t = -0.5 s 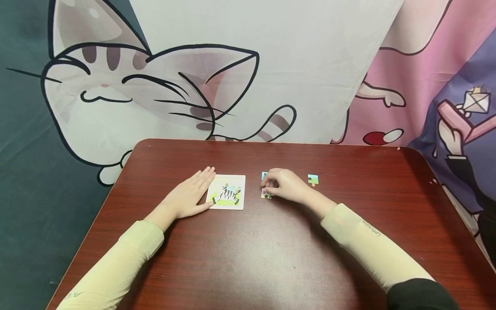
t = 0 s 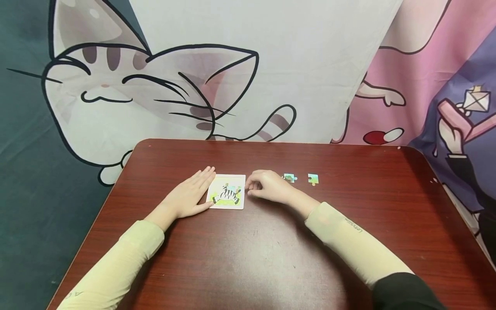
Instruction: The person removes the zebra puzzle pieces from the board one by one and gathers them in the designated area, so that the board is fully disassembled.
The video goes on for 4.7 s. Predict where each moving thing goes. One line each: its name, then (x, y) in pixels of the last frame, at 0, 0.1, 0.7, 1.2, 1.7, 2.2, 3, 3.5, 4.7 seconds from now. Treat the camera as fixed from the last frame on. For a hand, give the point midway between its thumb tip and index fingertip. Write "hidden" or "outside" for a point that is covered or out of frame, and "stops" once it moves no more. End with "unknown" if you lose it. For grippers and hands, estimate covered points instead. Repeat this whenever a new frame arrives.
black-and-white striped puzzle piece: (227, 192) (227, 192) (227, 192) (227, 192) (227, 192) (227, 191) (227, 192) (227, 191) (237, 189)
right hand: (247, 193) (244, 193) (232, 190) (228, 190) (228, 190) (228, 190) (228, 189) (228, 187) (239, 182)

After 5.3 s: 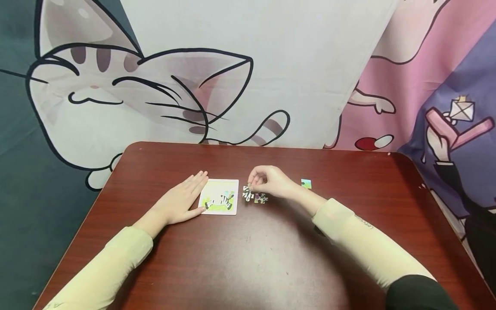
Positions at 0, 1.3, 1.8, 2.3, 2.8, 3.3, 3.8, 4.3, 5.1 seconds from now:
black-and-white striped puzzle piece: (248, 194) (279, 200) (282, 201) (282, 200) (283, 202) hidden hidden hidden hidden
right hand: (250, 187) (281, 195) (285, 195) (284, 194) (272, 190) (252, 191) (238, 193) (231, 195) (228, 196)

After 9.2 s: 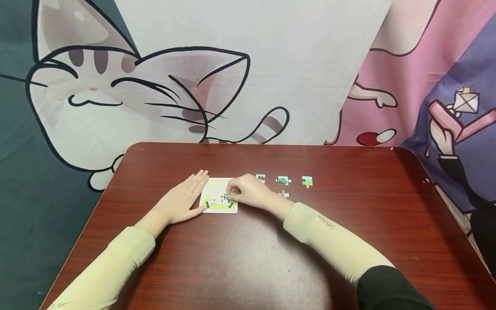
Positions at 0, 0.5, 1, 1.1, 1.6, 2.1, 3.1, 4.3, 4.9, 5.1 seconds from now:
blue-green zebra puzzle piece: (229, 195) (229, 195) (229, 191) (231, 189) (259, 187) (285, 192) (311, 199) stops
right hand: (228, 197) (228, 197) (229, 192) (232, 190) (261, 188) (288, 194) (313, 201) (313, 197) (293, 194) (277, 195)

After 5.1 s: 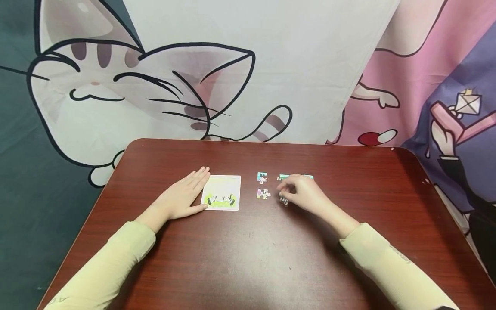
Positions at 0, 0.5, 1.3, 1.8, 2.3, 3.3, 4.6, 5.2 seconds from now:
green corner puzzle piece with hoof: (211, 201) (211, 201) (211, 201) (211, 201) (211, 201) (211, 200) (210, 197) (229, 202)
right hand: (280, 193) (241, 200) (216, 199) (212, 199) (211, 199) (209, 200) (208, 192) (227, 198)

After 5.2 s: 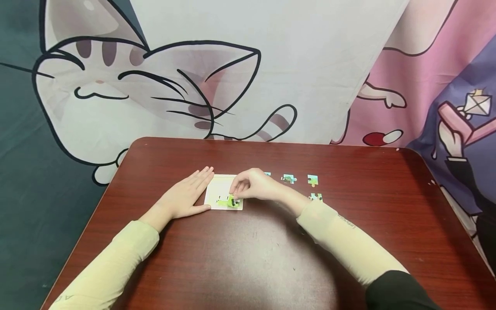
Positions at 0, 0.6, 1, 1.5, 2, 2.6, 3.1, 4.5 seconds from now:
green corner puzzle piece with hoof: (233, 201) (258, 211) (266, 214) stops
right hand: (231, 197) (257, 206) (265, 209) (266, 210) (265, 208) (252, 202) (236, 198) (223, 201)

